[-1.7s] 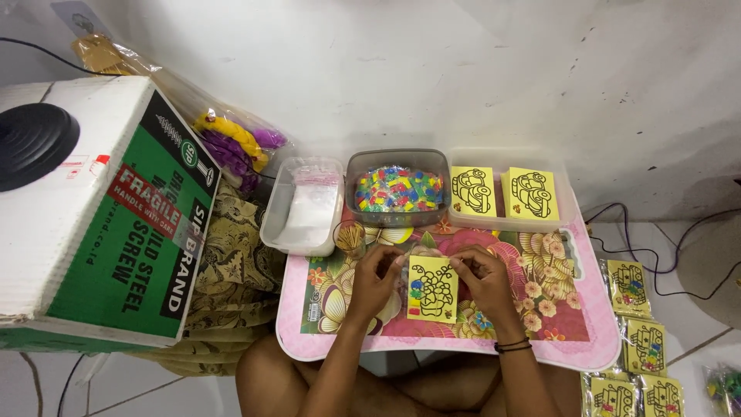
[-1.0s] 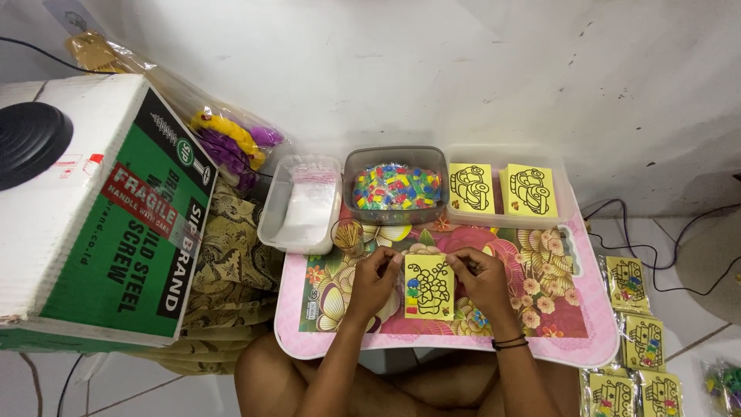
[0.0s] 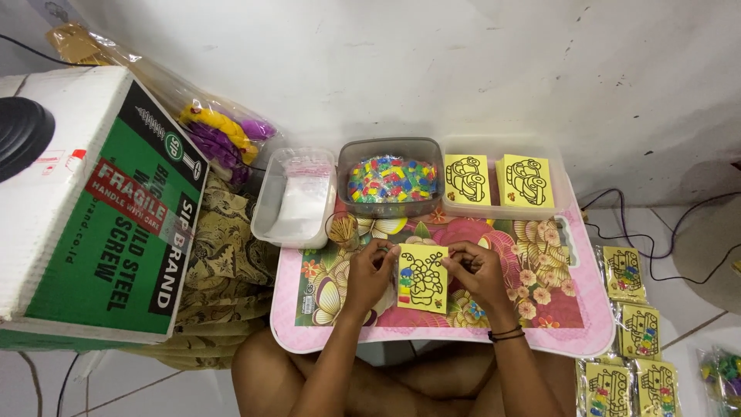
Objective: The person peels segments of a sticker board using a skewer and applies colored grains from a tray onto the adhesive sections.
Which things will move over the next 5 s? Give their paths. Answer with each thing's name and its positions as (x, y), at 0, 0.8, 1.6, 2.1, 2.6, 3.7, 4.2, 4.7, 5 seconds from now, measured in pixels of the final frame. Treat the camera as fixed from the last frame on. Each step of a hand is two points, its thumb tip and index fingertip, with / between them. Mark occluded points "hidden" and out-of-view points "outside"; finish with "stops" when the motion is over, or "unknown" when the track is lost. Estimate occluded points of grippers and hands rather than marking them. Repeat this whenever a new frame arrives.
yellow sticker board kit in clear sleeve: (421, 278) (415, 273) (452, 282) (569, 300) (667, 320) (620, 323) (627, 324) (631, 332) (631, 332)
left hand: (397, 249)/(396, 253) (391, 246)/(393, 246) (390, 254)/(395, 246) (394, 259)/(395, 249) (392, 259)/(390, 251) stops
right hand: (445, 260)/(443, 253) (436, 266)/(443, 228) (473, 274)/(469, 266) (606, 298)/(600, 290) (713, 312)/(715, 309) (629, 325)/(659, 310) (623, 326)/(643, 311) (612, 325)/(615, 311) (631, 289)/(642, 273)

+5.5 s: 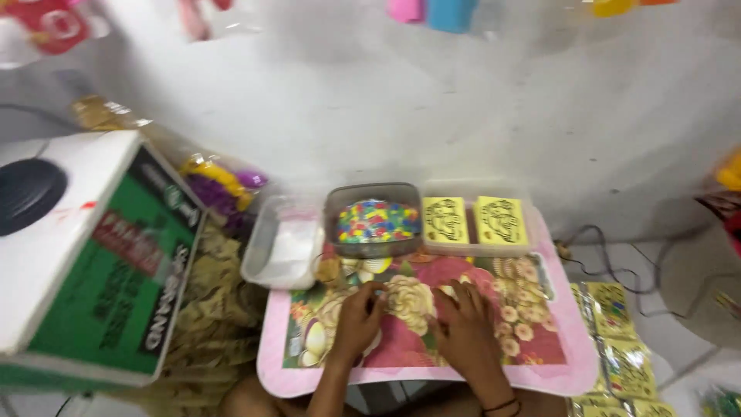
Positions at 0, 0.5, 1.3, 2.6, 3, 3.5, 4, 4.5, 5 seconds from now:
empty clear plastic sleeve: hidden hidden (292, 233) (405, 325) (424, 307) (420, 326) (418, 325) (411, 331) (424, 301)
left hand: (385, 298)/(388, 291) (356, 284)/(349, 271) (300, 246)/(299, 243) (405, 317)/(414, 301) (416, 311)/(410, 277) (419, 311)/(418, 312) (418, 310)/(415, 314) (416, 305)/(406, 310) (409, 306)/(406, 280)
right hand: (431, 322)/(435, 292) (409, 320)/(416, 285) (407, 321)/(415, 286) (467, 306)/(439, 294) (455, 301)/(453, 294) (455, 305)/(452, 304) (447, 303)/(447, 306) (437, 309)/(439, 308) (463, 290)/(445, 299)

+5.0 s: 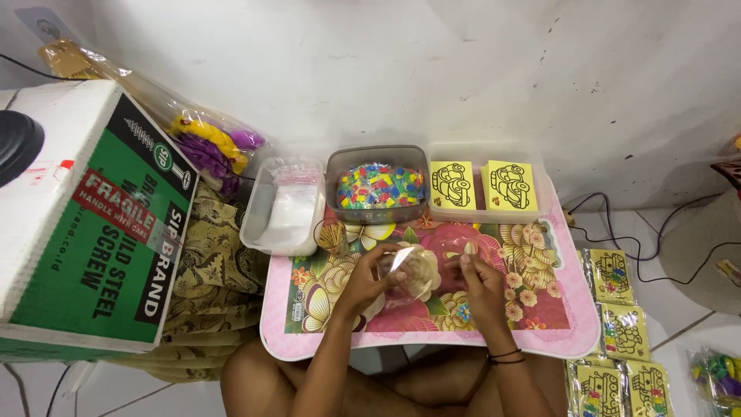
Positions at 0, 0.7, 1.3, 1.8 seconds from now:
left hand: (406, 275)/(403, 248) (402, 265)/(394, 237) (402, 269)/(404, 264) (399, 264)/(401, 264)
right hand: (463, 259)/(443, 268) (452, 270)/(436, 272) (460, 270)/(446, 274) (510, 190)/(498, 167)

